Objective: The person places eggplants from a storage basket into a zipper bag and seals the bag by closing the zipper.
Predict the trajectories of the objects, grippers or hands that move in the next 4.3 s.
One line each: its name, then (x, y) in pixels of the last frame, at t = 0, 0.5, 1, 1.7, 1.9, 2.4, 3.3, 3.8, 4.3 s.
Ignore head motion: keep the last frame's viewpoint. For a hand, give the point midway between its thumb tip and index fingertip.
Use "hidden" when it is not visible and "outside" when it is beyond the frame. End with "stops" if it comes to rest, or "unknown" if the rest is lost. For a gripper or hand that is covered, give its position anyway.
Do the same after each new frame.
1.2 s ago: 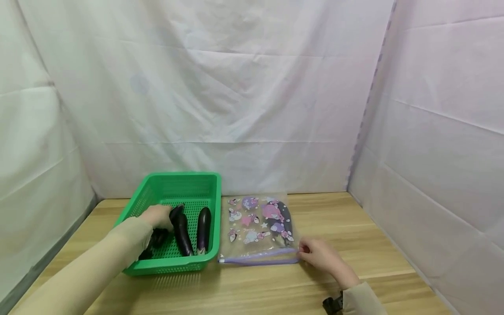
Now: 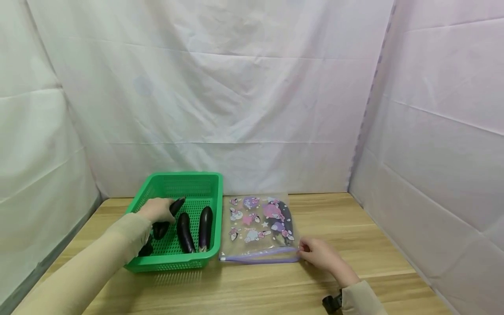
dark purple eggplant: (167, 217) (169, 213) (170, 209) (173, 202) (175, 200) (180, 199) (198, 203) (208, 207) (215, 212)
left hand: (172, 213) (174, 209) (175, 204) (178, 198) (179, 196) (184, 196) (204, 201) (216, 204) (224, 207)

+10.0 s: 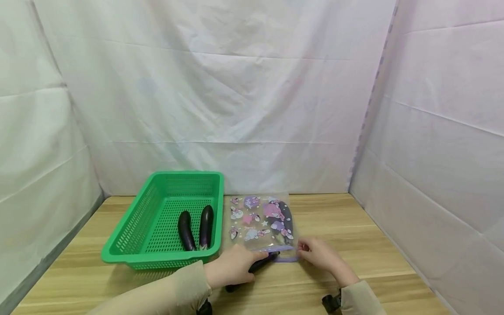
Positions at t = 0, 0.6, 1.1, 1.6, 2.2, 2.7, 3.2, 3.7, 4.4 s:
left hand: (262, 270) (260, 266) (259, 261) (261, 260) (260, 272) (259, 275) (264, 270) (262, 280) (259, 284)

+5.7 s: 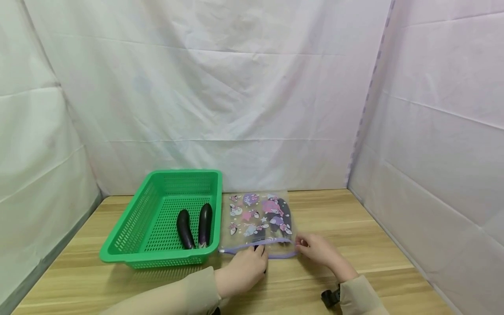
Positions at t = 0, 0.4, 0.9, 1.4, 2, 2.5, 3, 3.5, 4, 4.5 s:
dark purple eggplant: (259, 242) (261, 233) (262, 224) (263, 222) stops
left hand: (265, 265) (262, 254) (260, 253) (261, 250) (267, 241) (269, 245) (275, 254) (276, 269) (270, 283) (268, 285)

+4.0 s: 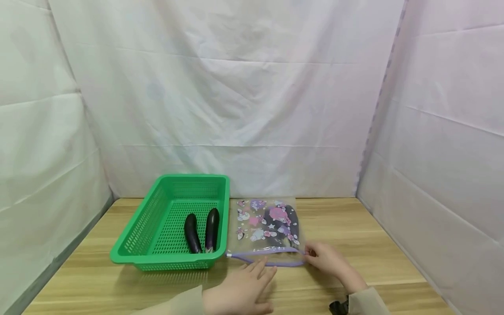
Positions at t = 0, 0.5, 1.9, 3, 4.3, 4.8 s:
left hand: (276, 292) (275, 293) (235, 252) (197, 221) (190, 229) (190, 233)

